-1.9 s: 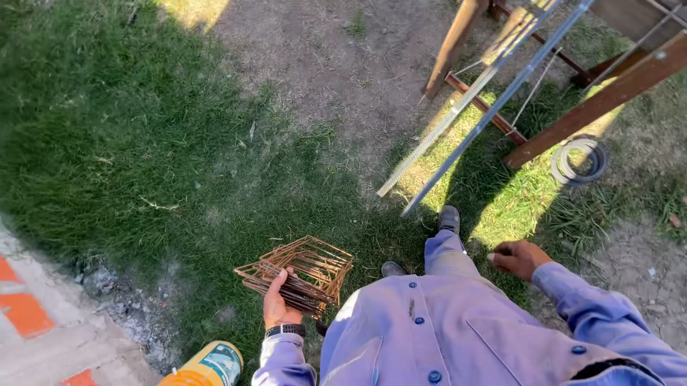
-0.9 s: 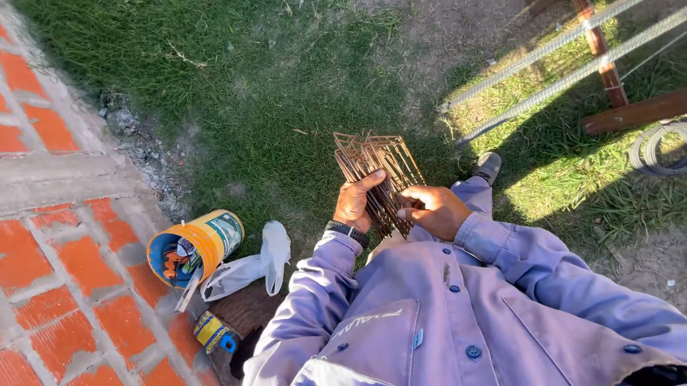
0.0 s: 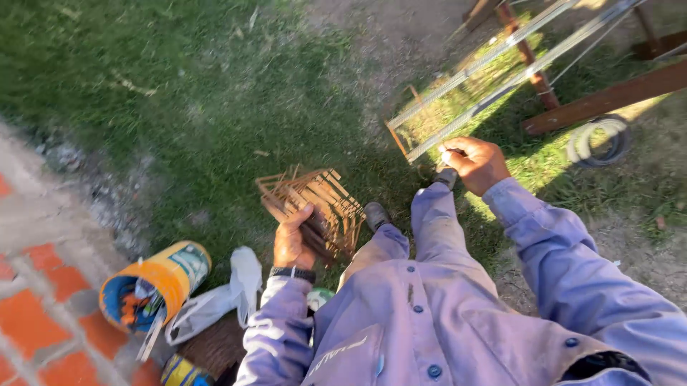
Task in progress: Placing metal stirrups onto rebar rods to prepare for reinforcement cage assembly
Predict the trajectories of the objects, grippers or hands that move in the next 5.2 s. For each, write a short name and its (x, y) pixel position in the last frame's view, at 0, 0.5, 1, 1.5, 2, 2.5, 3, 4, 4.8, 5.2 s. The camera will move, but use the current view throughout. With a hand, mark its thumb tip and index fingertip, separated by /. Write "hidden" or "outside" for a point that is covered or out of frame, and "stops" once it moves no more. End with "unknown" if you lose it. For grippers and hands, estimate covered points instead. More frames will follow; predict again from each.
bundle of rusty metal stirrups: (312, 211) (325, 199) (348, 179) (365, 185) (369, 199) (347, 222) (317, 251) (334, 219) (358, 189) (360, 191)
rusty square metal stirrup: (421, 127) (518, 50) outside outside hidden hidden hidden outside stops
rusty square metal stirrup: hidden hidden hidden hidden hidden (379, 181) (375, 188) (459, 100) outside outside
left hand: (315, 208)/(314, 208) (319, 200)/(321, 198) (332, 195)/(329, 191) (352, 198)/(347, 195) (375, 204)/(366, 204) (356, 222)/(351, 221) (321, 246)/(320, 244) (331, 226)/(333, 222) (347, 202)/(347, 198) (353, 203)/(350, 199)
right hand: (444, 153)/(443, 144) (543, 85)/(540, 72) outside outside (441, 191)/(437, 177) (400, 205)/(389, 196) (389, 184)/(384, 179) (480, 93)/(481, 91) outside outside

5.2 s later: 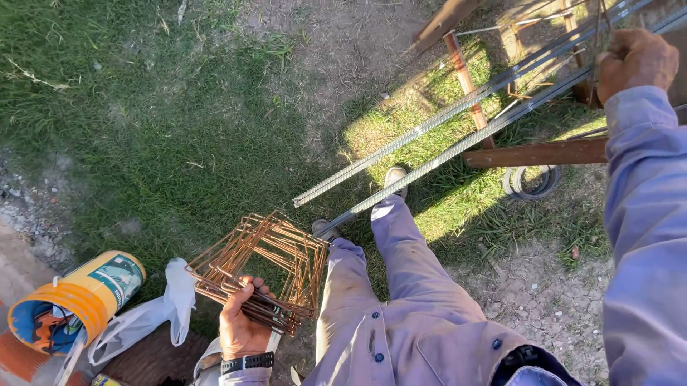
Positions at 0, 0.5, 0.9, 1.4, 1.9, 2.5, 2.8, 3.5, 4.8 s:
bundle of rusty metal stirrups: (260, 271) (246, 285) (244, 285) (257, 274) (249, 280) (229, 293) (219, 299) (210, 303) (211, 310)
rusty square metal stirrup: (580, 48) (582, 54) (574, 47) (565, 51) hidden hidden hidden hidden hidden
rusty square metal stirrup: hidden hidden hidden hidden hidden (259, 270) (251, 277) (282, 258) (268, 284)
left hand: (249, 287)/(248, 280) (237, 298)/(238, 291) (232, 299)/(233, 293) (244, 292)/(245, 286) (249, 289)/(249, 284) (245, 301)/(242, 298) (239, 299)/(236, 297) (214, 310)/(213, 305) (220, 322)/(219, 318)
right hand: (611, 47)/(612, 37) (576, 99)/(590, 106) (593, 95)/(592, 91) (588, 84)/(589, 84) unknown

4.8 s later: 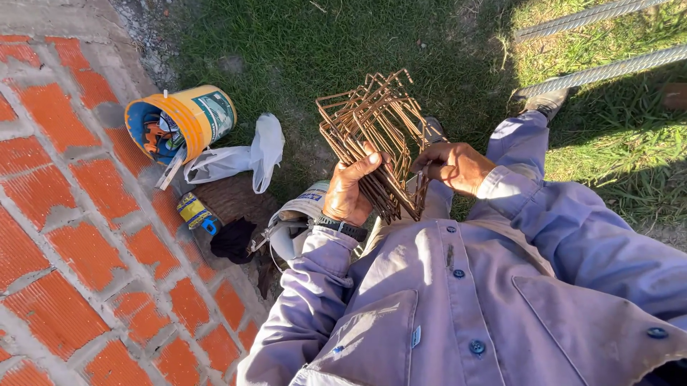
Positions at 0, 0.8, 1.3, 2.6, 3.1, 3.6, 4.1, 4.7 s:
bundle of rusty metal stirrups: (370, 139) (369, 144) (369, 149) (421, 117) (434, 108) (440, 101) (406, 125) (353, 155)
rusty square metal stirrup: (413, 145) (414, 93) (457, 49) outside outside hidden hidden hidden
rusty square metal stirrup: hidden hidden hidden hidden hidden hidden (453, 121) (430, 112)
left hand: (379, 156)/(374, 153) (387, 168)/(380, 160) (388, 164)/(384, 152) (421, 130)/(414, 122) (435, 125)/(427, 116) (453, 118)/(437, 110) (425, 135)/(414, 135) (349, 154)/(363, 164)
right hand: (420, 168)/(413, 164) (418, 110)/(411, 109) (493, 80)/(478, 74) outside outside unknown

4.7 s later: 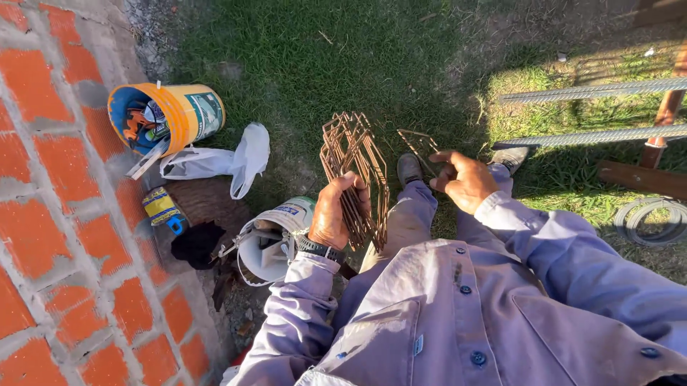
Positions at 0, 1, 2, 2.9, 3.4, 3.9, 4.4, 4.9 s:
bundle of rusty metal stirrups: (354, 177) (342, 181) (340, 181) (394, 159) (391, 160) (396, 166) (381, 165) (377, 172)
rusty square metal stirrup: (422, 152) (448, 170) (598, 122) outside outside hidden hidden hidden
left hand: (351, 175)/(361, 186) (324, 184)/(334, 190) (319, 181)/(328, 187) (368, 155)/(378, 161) (363, 158)/(374, 165) (384, 176)/(388, 168) (382, 175)/(380, 163) (380, 173)/(386, 174)
right hand: (434, 184)/(433, 166) (432, 192)/(430, 193) (579, 121)/(583, 103) outside outside (673, 144)/(668, 151) (415, 221)/(416, 211) (413, 218)/(420, 216)

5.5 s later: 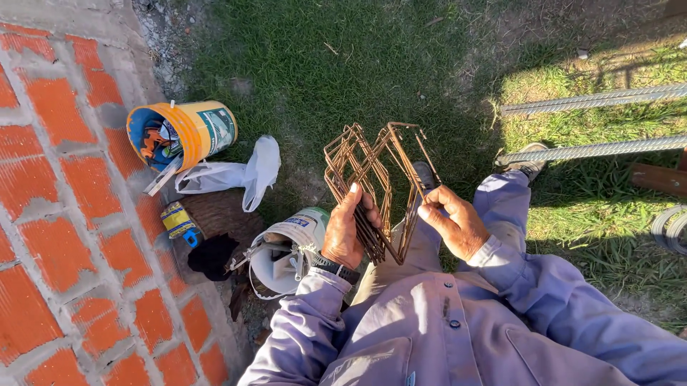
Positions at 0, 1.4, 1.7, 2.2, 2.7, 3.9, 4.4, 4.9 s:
bundle of rusty metal stirrups: (361, 191) (338, 174) (339, 173) (335, 188) (354, 178) (392, 168) (402, 157) (366, 151)
rusty square metal stirrup: (408, 177) (469, 198) (456, 185) (577, 129) outside outside hidden hidden
left hand: (357, 185)/(371, 204) (307, 151)/(317, 169) (306, 154)/(319, 170) (306, 169)/(319, 184) (321, 161)/(335, 177) (352, 152)/(371, 169) (366, 136)/(385, 149) (360, 151)/(361, 148)
right hand: (423, 206)/(425, 209) (445, 206)/(440, 203) (464, 200)/(455, 195) (556, 151)/(553, 144) outside outside unknown

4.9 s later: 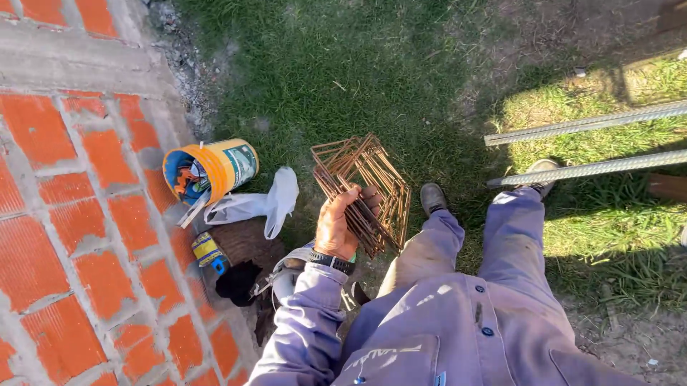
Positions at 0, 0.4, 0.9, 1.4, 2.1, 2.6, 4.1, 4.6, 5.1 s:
bundle of rusty metal stirrups: (362, 191) (351, 194) (355, 202) (347, 201) (353, 202) (330, 201) (342, 210) (359, 210) (361, 206)
rusty square metal stirrup: hidden (385, 206) (385, 206) (390, 205) (424, 199) (459, 197) outside outside hidden
left hand: (356, 191)/(358, 189) (347, 195)/(352, 188) (349, 197)/(356, 197) (330, 191)/(346, 197) (330, 192)/(341, 192) (305, 193)/(316, 194) (320, 204)/(332, 205) (335, 204)/(347, 202) (338, 205)/(348, 201)

